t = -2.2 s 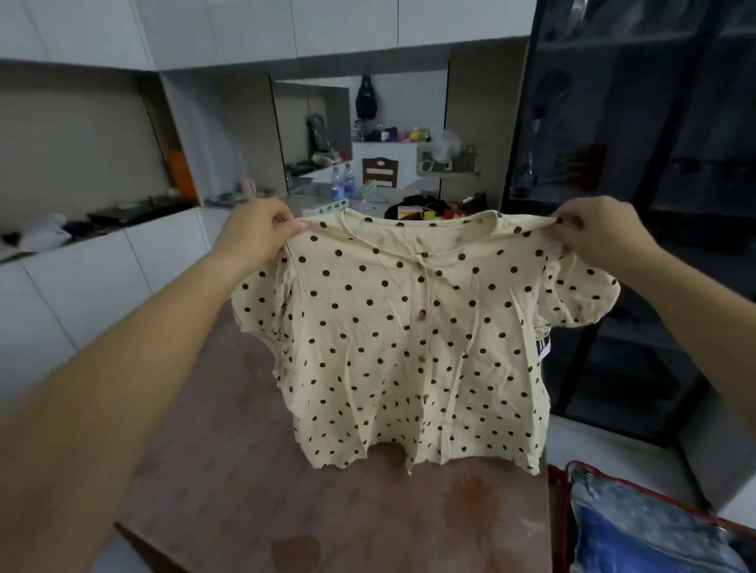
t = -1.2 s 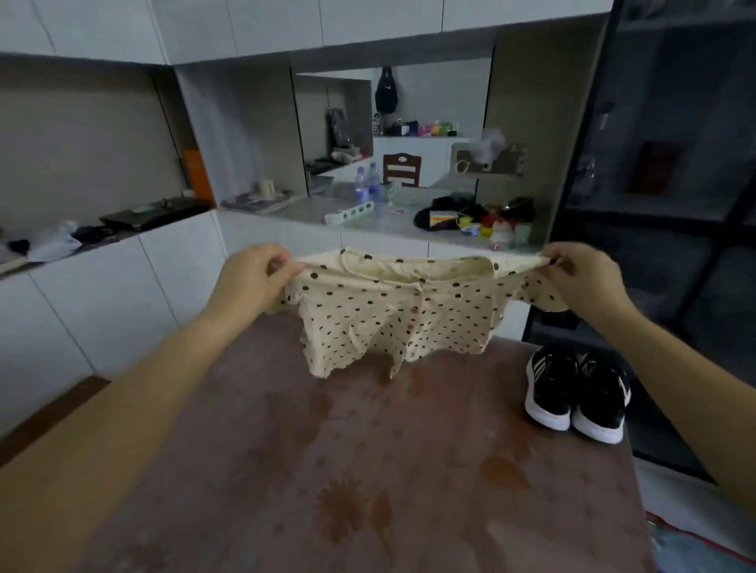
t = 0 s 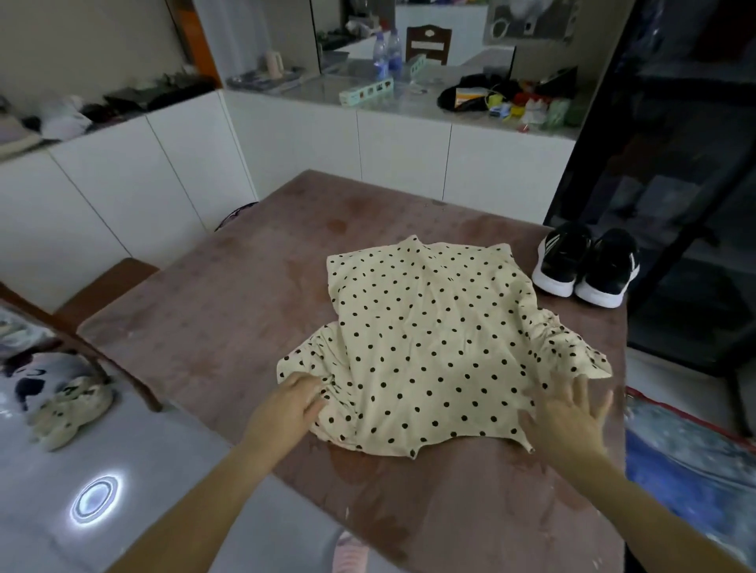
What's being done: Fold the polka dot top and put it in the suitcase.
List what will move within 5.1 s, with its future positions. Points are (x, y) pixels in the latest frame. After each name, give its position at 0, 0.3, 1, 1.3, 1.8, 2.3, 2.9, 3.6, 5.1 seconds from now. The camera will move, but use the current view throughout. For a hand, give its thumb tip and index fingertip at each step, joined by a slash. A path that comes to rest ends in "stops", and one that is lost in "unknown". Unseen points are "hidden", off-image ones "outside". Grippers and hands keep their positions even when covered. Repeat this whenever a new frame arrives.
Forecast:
cream polka dot top: (431, 348) (438, 341) (443, 345) (432, 356) (434, 322) (447, 340) (458, 354) (480, 328) (430, 336)
left hand: (325, 398)/(321, 378) (315, 341)/(310, 323) (332, 277)/(329, 276) (333, 271)/(326, 271) (342, 242)/(344, 226) (405, 269)/(403, 255) (485, 260)/(496, 245) (498, 232)/(505, 239) (408, 470)/(425, 407)
right hand: (523, 404)/(525, 379) (385, 434)/(397, 408) (306, 403)/(316, 410) (287, 417)/(287, 424) (375, 357)/(379, 359) (427, 386)/(445, 362) (608, 365)/(627, 364) (647, 341)/(653, 341) (559, 478)/(527, 415)

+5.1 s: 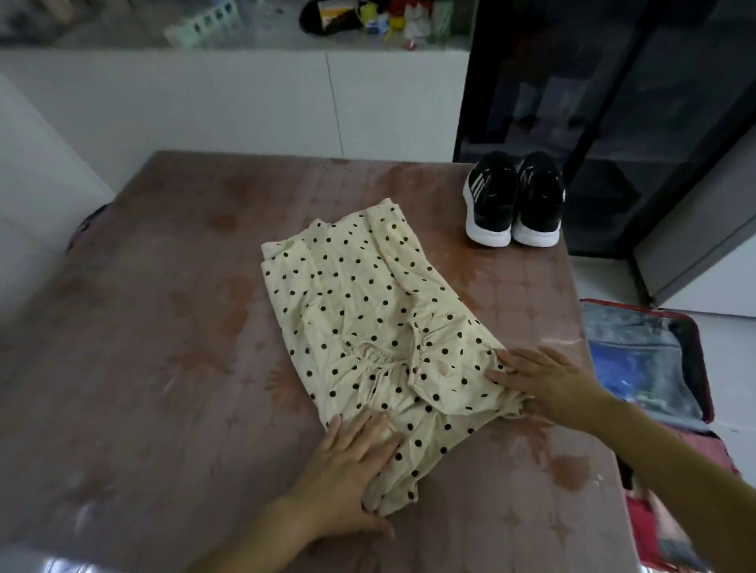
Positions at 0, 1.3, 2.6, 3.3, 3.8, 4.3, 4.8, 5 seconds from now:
cream polka dot top: (378, 343) (407, 356) (387, 334) (387, 327) (424, 309) (430, 313) (434, 316) (433, 320)
left hand: (401, 528)/(397, 431) (327, 311)/(326, 305) (367, 334)/(352, 303) (317, 324)/(281, 280) (435, 308)/(400, 240) (447, 311)/(440, 279) (443, 306)/(432, 275) (447, 340)/(437, 302)
right hand: (550, 454)/(502, 394) (476, 286)/(483, 287) (404, 319)/(409, 287) (383, 366)/(387, 348) (423, 289)/(418, 277) (465, 303)/(465, 279) (465, 318)/(487, 299) (464, 333)/(482, 304)

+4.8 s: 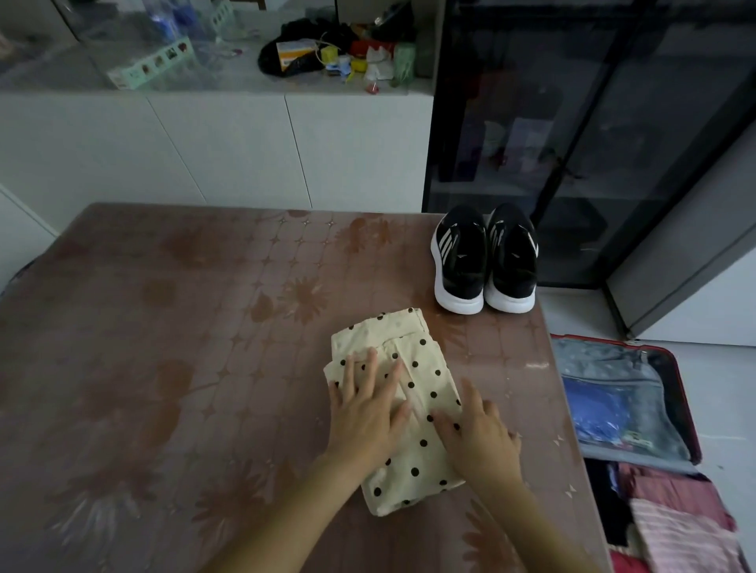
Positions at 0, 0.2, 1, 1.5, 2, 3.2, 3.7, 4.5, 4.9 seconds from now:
cream polka dot top: (402, 408) (399, 417) (373, 488) (401, 532) (439, 570) outside (610, 504) (575, 487) (599, 492)
left hand: (410, 400)/(398, 356) (415, 448)/(403, 393) (403, 557)/(293, 508) (368, 563)/(300, 512) outside/(341, 519) outside/(678, 516) (588, 500)/(570, 461) (572, 501)/(562, 468) (591, 507)/(571, 471)
right hand: (437, 410)/(462, 381) (436, 431)/(456, 391) (397, 442)/(411, 372) (447, 518)/(462, 472) (490, 548)/(490, 514) outside (636, 508)/(643, 482) (580, 504)/(578, 488) (608, 507)/(606, 480)

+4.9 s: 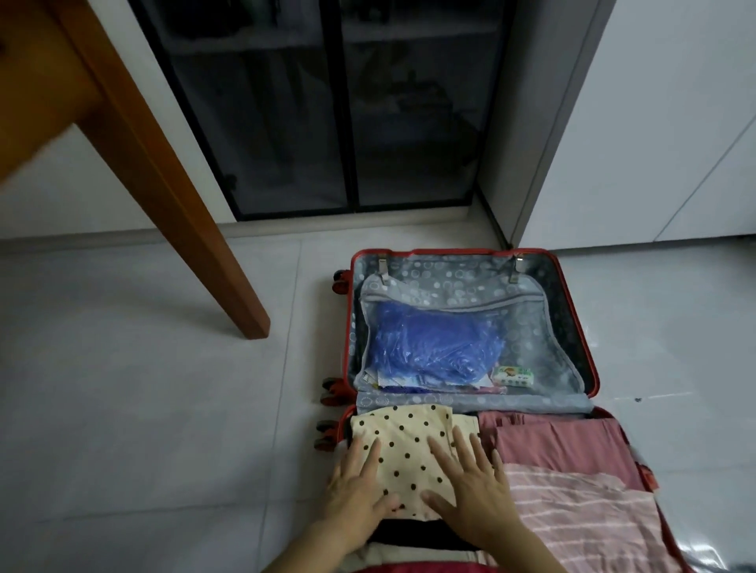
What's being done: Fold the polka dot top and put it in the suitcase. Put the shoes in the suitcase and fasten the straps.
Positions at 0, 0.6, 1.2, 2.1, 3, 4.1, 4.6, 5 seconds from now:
black sneaker with white stripes: outside outside outside outside hidden outside outside (478, 558)

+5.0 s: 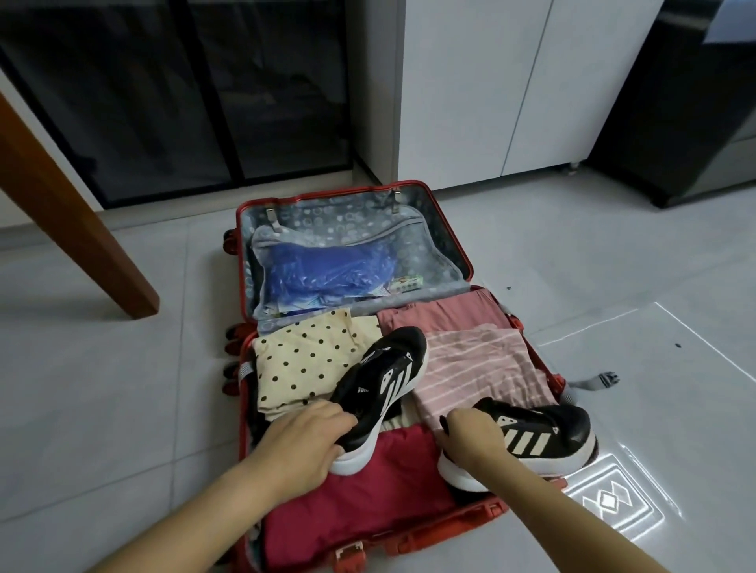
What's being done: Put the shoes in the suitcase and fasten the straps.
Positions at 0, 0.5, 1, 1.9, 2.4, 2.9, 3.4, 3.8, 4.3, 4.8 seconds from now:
black sneaker with white stripes: (378, 392) (404, 398) (398, 395) (396, 394) (394, 393) (426, 442) (482, 409) (478, 399) (482, 403) (479, 397)
black sneaker with white stripes: (520, 442) (516, 443) (512, 440) (508, 444) (500, 454) stops
left hand: (338, 448)/(351, 428) (361, 462)/(374, 438) (357, 441)/(372, 418) (351, 459)/(366, 432) (347, 444)/(364, 424) (362, 471)/(386, 459) (445, 421)/(421, 378) (456, 406)/(423, 402) (462, 422)/(431, 390) (454, 433)/(431, 387)
right hand: (439, 425)/(457, 436) (432, 426)/(460, 437) (451, 457)/(478, 439) (470, 459)/(466, 443) (515, 469)/(494, 413) (469, 386)/(471, 372) (520, 369)/(520, 369) (518, 356)/(533, 370) (526, 363)/(531, 367) (517, 371)/(532, 366)

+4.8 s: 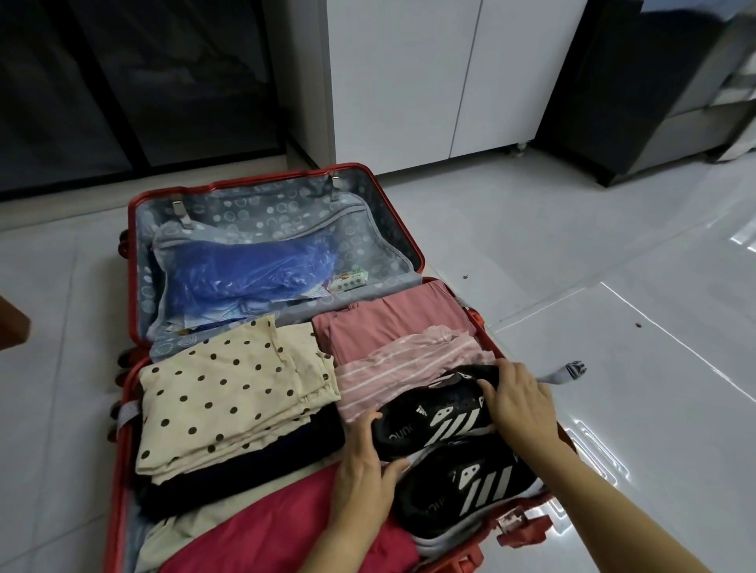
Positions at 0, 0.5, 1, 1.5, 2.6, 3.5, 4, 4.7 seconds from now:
gray strap with buckle: (129, 412) (129, 412) (129, 412) outside (165, 431) (189, 415) (209, 407) (216, 407)
gray strap with buckle: (562, 375) (562, 375) (562, 375) (562, 375) (562, 375) (562, 375) (564, 374) (487, 299)
left hand: (411, 462)/(380, 408) (398, 448)/(370, 395) (86, 491)/(82, 495) (133, 539)/(142, 540) (187, 441)/(175, 409) (270, 413)/(253, 414) (249, 435)/(245, 451) (391, 347)/(365, 328)
right hand: (480, 375)/(497, 367) (471, 382)/(493, 378) (404, 368)/(409, 345) (388, 387)/(391, 365) (162, 452)/(195, 394) (446, 327)/(447, 322) (515, 345)/(505, 375) (495, 300)/(501, 272)

